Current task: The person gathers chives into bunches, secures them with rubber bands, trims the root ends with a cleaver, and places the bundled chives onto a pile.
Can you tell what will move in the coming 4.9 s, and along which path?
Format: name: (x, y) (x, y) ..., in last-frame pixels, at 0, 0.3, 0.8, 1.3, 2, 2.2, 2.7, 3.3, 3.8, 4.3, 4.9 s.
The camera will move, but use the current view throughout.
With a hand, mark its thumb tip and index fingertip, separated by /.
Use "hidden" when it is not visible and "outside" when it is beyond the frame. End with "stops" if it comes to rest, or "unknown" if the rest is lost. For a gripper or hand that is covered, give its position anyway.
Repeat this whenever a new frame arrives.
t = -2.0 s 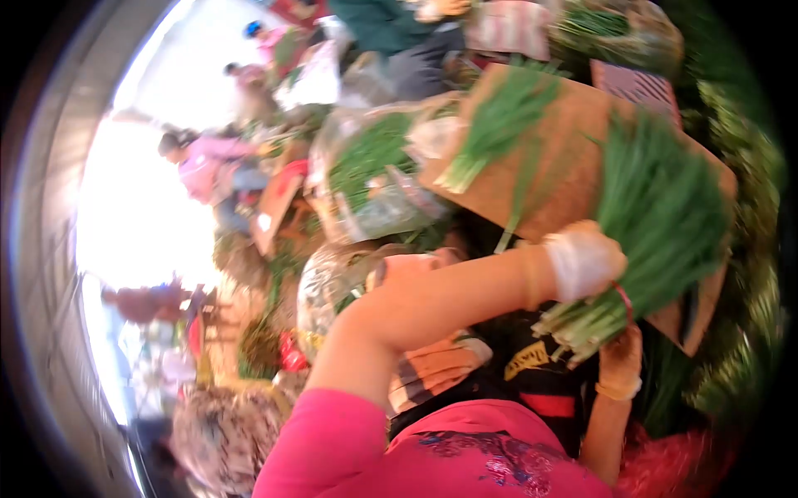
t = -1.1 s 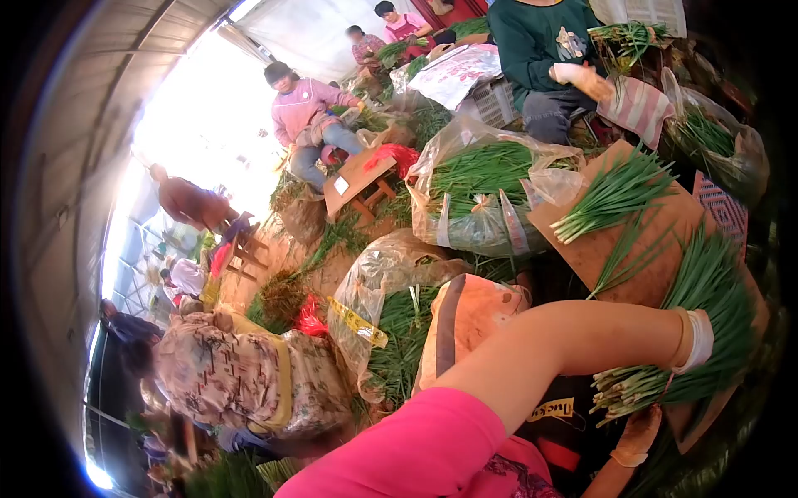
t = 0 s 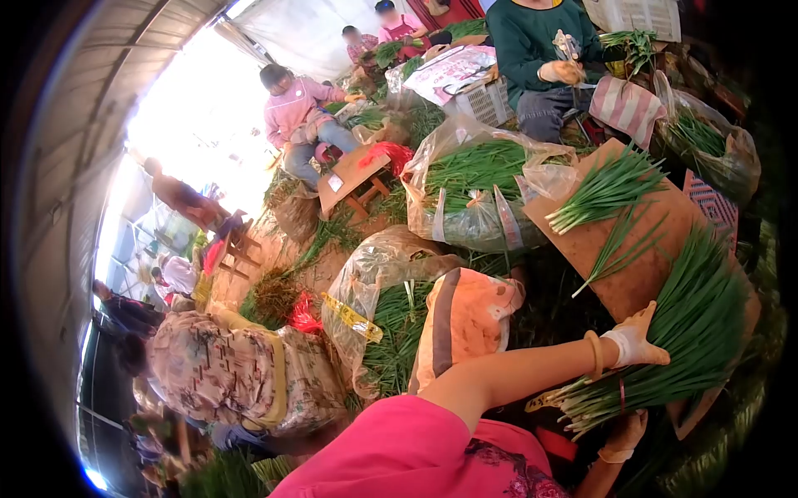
large chive bundle with red tie: (673, 349) (660, 357) (653, 361) (765, 237) (730, 307) (723, 308) (673, 301) (672, 302) (674, 308) (677, 312) (671, 307)
left hand: (659, 361)/(648, 297) (646, 364)/(640, 319) (649, 358)/(648, 327) (763, 242)/(754, 149) (717, 307)/(732, 229) (701, 320)/(723, 240) (695, 249)/(681, 219) (604, 314)/(606, 312) (619, 325)/(633, 307) (641, 314)/(647, 308) (613, 348)/(612, 345)
right hand: (635, 404)/(633, 397) (630, 414)/(627, 412) (630, 404)/(629, 407) (764, 295)/(767, 282) (723, 350)/(725, 322) (719, 342)/(726, 325) (682, 362)/(678, 350) (678, 381)/(674, 380) (681, 374)/(678, 378) (680, 369)/(677, 372) (681, 365)/(679, 367)

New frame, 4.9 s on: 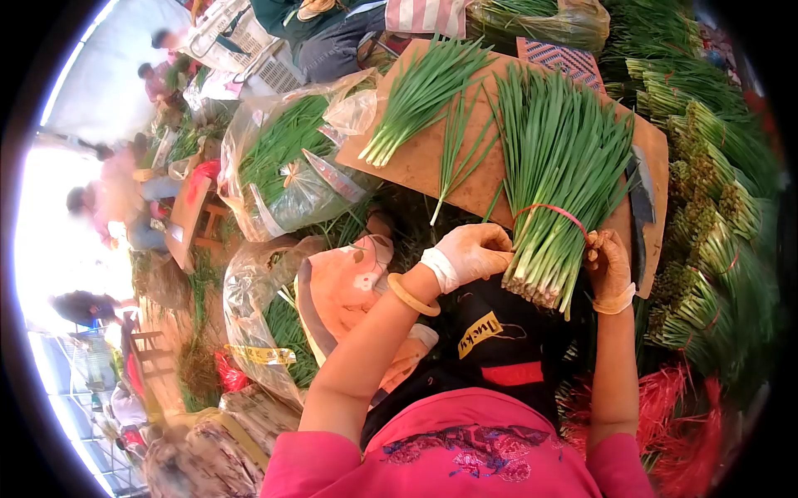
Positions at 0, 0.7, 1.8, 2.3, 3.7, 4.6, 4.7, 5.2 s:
large chive bundle with red tie: (559, 181) (559, 171) (588, 147) (593, 157) (586, 152) (595, 149) (612, 146) (578, 156)
left hand: (509, 260)/(506, 256) (541, 293)/(547, 254) (502, 167)/(444, 105) (536, 221)/(527, 137) (515, 227)/(537, 150) (512, 216)/(516, 146) (515, 200)/(517, 146) (525, 215)/(514, 176)
right hand: (605, 236)/(604, 239) (598, 220)/(597, 226) (531, 126)/(529, 137) (585, 230)/(582, 237) (685, 155)/(675, 167) (558, 144)/(555, 151) (546, 116)/(548, 115) (523, 101)/(522, 104)

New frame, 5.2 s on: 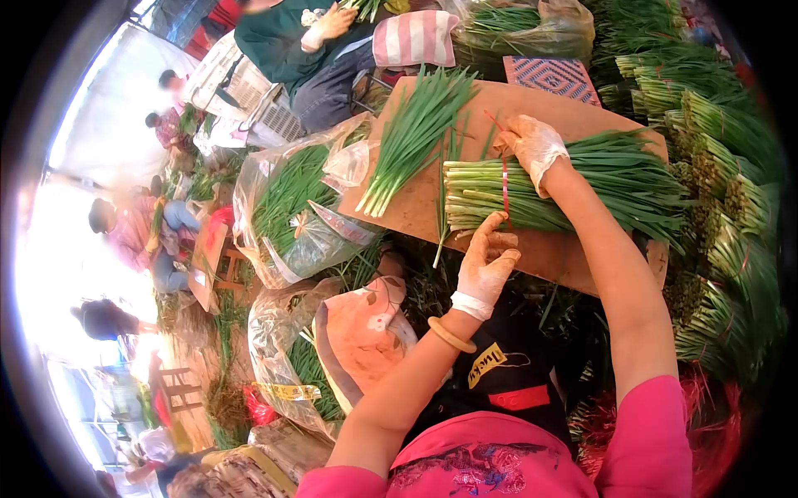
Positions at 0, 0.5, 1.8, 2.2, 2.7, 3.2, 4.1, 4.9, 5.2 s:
large chive bundle with red tie: (567, 184) (567, 187) (561, 192) (577, 209) (590, 215) (593, 204) (586, 204) stops
left hand: (515, 256)/(502, 217) (536, 251)/(519, 215) (450, 236)/(442, 222) (521, 275)/(518, 189) (515, 262)/(521, 209) (521, 289)/(517, 211) (520, 286)/(517, 210) (525, 280)/(519, 203) (524, 280)/(519, 203)
right hand: (505, 136)/(506, 138) (502, 144)/(503, 148) (507, 162)/(508, 163) (533, 177)/(526, 192) (537, 254)/(536, 266) (609, 310)/(608, 287) (725, 277)/(716, 283) (648, 271)/(653, 255) (647, 265)/(648, 257)

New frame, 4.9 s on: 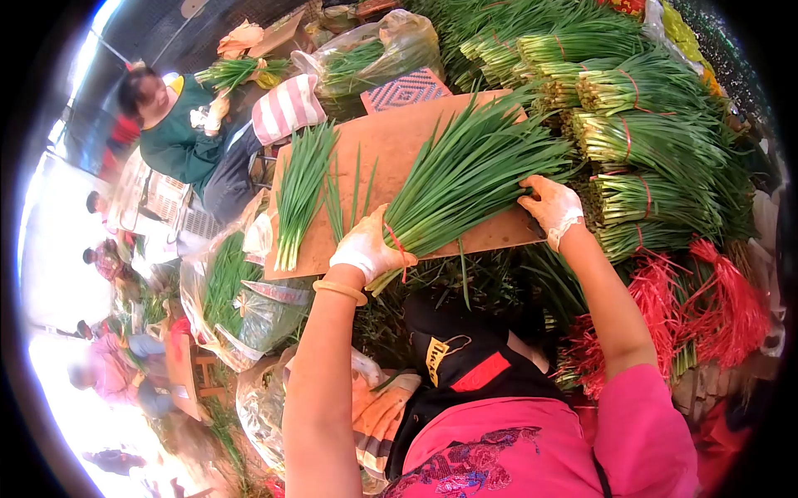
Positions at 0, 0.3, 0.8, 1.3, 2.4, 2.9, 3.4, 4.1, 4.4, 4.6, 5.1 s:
large chive bundle with red tie: (459, 181) (460, 182) (463, 183) (435, 244) (404, 205) (404, 205) (404, 205) (404, 204) (394, 191) (390, 194) (385, 195)
cleaver with dark handle: (534, 217) (534, 217) (534, 217) (534, 217) (534, 217) (534, 217) (534, 217) (513, 154) (539, 130) (539, 133) (511, 145)
left hand: (411, 260)/(384, 205) (412, 261)/(384, 205) (415, 263)/(387, 204) (436, 346)/(438, 307) (220, 229)/(218, 209) (325, 272)/(334, 259) (331, 279)/(341, 248) (497, 193)/(490, 119) (479, 176)/(472, 106) (491, 179)/(475, 121) (492, 166)/(478, 132)
right hand: (523, 199)/(525, 185) (520, 195)/(521, 189) (502, 290)/(496, 298) (476, 185)/(449, 184) (414, 262)/(391, 241) (514, 233)/(501, 224) (408, 256)/(390, 248) (517, 209)/(522, 167) (547, 180)/(552, 141) (555, 189)/(555, 163) (543, 188)/(538, 178)

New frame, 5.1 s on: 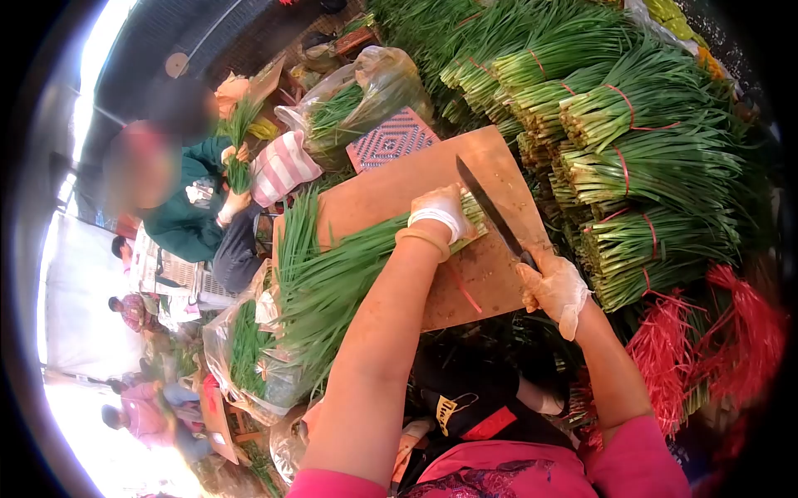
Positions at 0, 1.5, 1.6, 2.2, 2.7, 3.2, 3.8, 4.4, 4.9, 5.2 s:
large chive bundle with red tie: (374, 268) (395, 281) (400, 294) (349, 308) (446, 14) outside (513, 40) hidden hidden hidden
cleaver with dark handle: (489, 209) (503, 189) (503, 189) (503, 189) (503, 189) (503, 189) (503, 189) (503, 189) hidden hidden
left hand: (472, 234)/(456, 193) (430, 245)/(407, 226) (438, 291)/(410, 237) (360, 363)/(267, 276) (346, 406)/(331, 378) (338, 482)/(333, 471) outside/(332, 495) outside (361, 491)/(330, 485) (354, 494)/(331, 485)
right hand: (521, 267)/(519, 248) (477, 284)/(463, 281) (462, 297)/(450, 281) (363, 382)/(374, 315) (490, 31)/outside outside (561, 67)/(566, 60) (342, 473)/(321, 466) (340, 482)/(330, 482) (330, 487)/(320, 489)

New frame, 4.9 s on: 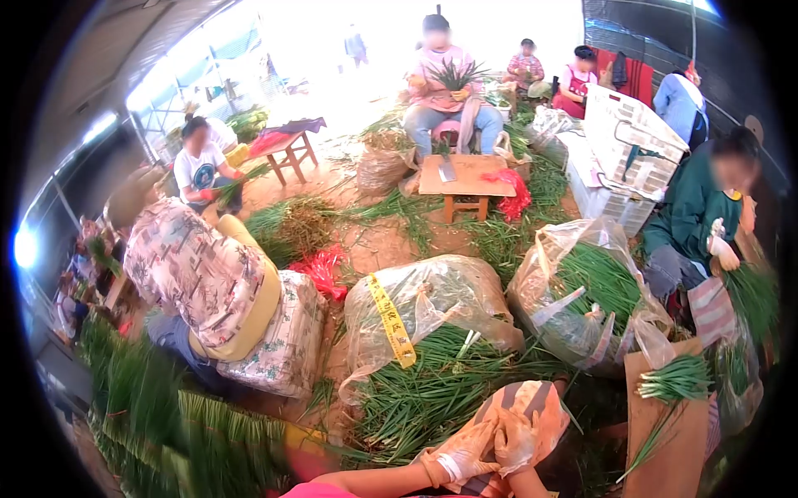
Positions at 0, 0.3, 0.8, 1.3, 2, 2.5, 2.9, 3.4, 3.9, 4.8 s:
left hand: (499, 465)/(496, 417) (496, 458)/(494, 417) (401, 341)/(370, 307) (307, 300)/(299, 290) (326, 334)/(336, 344) (423, 290)/(424, 275) (315, 298)/(299, 291) (402, 410)/(392, 406) (446, 430)/(443, 420) (403, 443)/(401, 442)
right hand: (499, 429)/(497, 414) (499, 422)/(495, 408) (494, 417)/(488, 400) (483, 407)/(475, 391) (484, 416)/(476, 403) (486, 422)/(478, 410) (490, 429)/(480, 417) (492, 432)/(489, 414) (496, 436)/(489, 427) (498, 435)/(488, 424)

